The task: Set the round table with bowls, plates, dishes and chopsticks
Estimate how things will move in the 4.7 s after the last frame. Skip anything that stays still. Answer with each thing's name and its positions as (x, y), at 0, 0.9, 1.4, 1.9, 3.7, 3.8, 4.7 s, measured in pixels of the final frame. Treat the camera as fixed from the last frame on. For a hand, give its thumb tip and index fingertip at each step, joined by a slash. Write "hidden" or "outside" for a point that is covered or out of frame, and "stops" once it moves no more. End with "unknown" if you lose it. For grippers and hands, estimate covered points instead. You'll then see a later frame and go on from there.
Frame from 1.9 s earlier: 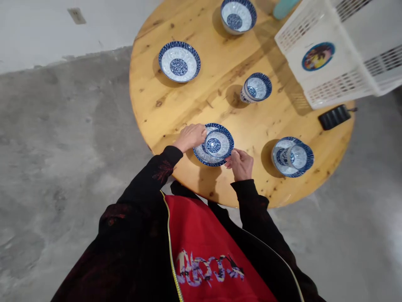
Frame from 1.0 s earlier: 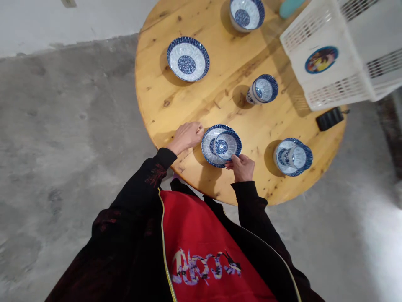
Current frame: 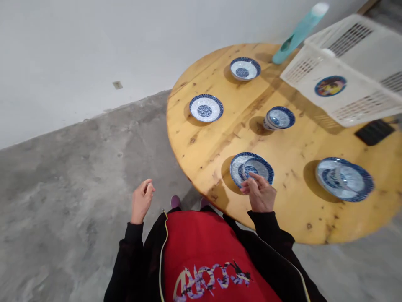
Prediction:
blue-and-white patterned bowl: (280, 117) (280, 117) (280, 117) (280, 117) (208, 116) stops
left hand: (151, 185)/(153, 182) (172, 135)/(175, 136) (193, 111)/(194, 116) (219, 89)/(220, 96) (205, 91)/(204, 97) stops
right hand: (248, 179)/(247, 175) (205, 144)/(205, 145) (243, 111)/(242, 116) (284, 116)/(284, 118) (209, 107)/(210, 113) (208, 107)/(209, 113) (205, 105)/(206, 112)

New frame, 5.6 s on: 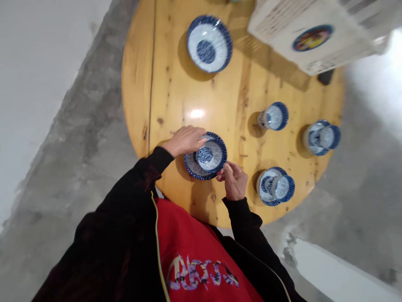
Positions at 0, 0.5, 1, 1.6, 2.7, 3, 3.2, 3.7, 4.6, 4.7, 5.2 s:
blue-and-white patterned bowl: (275, 117) (275, 117) (274, 113) (247, 189) (91, 182) (104, 136) (120, 103) (180, 41) (202, 35) (202, 36) (203, 39)
left hand: (204, 140)/(202, 141) (212, 146)/(211, 142) (229, 156)/(228, 153) (233, 191)/(223, 174) (69, 181)/(89, 167) (84, 131)/(99, 125) (103, 96)/(115, 100) (171, 14)/(167, 32) (202, 18)/(197, 31) (202, 20)/(198, 32) (202, 23)/(201, 34)
right hand: (224, 163)/(223, 164) (262, 133)/(262, 136) (266, 122)/(268, 121) (256, 191)/(247, 191) (109, 188)/(111, 189) (118, 146)/(119, 148) (132, 120)/(130, 124) (179, 64)/(178, 70) (196, 52)/(199, 53) stops

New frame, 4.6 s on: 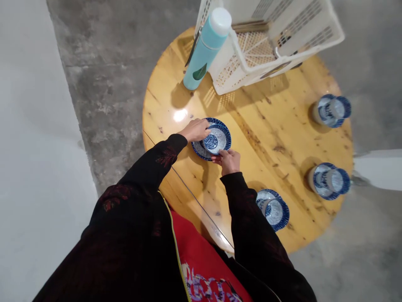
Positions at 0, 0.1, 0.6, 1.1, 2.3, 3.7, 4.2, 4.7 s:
blue-and-white patterned bowl: (215, 139) (215, 139) (214, 138) (214, 139) (223, 128) stops
left hand: (208, 131)/(206, 135) (208, 131)/(205, 134) (208, 130)/(207, 131) (207, 130)/(206, 132) (184, 184)/(188, 184) outside (374, 286)/(366, 283) outside
right hand: (217, 150)/(222, 152) (216, 149)/(223, 151) (217, 148)/(221, 151) (217, 149)/(222, 151) (221, 211)/(216, 206) outside unknown

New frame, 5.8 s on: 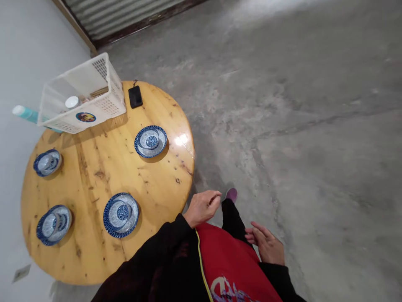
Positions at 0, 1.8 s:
left hand: (218, 199)/(224, 197) (178, 76)/(181, 77)

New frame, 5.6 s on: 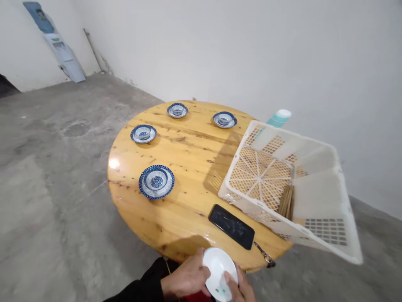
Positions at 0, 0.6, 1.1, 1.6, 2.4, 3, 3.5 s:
stack of small white dishes: (219, 276) outside outside outside (79, 235) (101, 173) (137, 142)
small white dish: (220, 273) outside outside outside (83, 233) (104, 174) (140, 143)
left hand: (212, 273)/(217, 259) outside outside outside unknown
right hand: (226, 269)/(223, 259) outside outside outside/(112, 292) (90, 232)/(92, 223) (111, 175)/(115, 170) (142, 144)/(145, 146)

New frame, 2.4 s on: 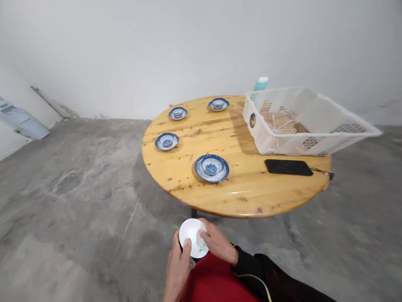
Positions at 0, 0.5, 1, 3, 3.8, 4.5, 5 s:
stack of small white dishes: (194, 239) (168, 179) (182, 139) (200, 129) (201, 124) stops
small white dish: (194, 237) (169, 181) (184, 140) (202, 129) (201, 127) (224, 150) (248, 173)
right hand: (201, 231)/(193, 226) (175, 179)/(172, 176) (188, 140)/(188, 142) (204, 131)/(207, 133) (204, 129)/(206, 130) unknown

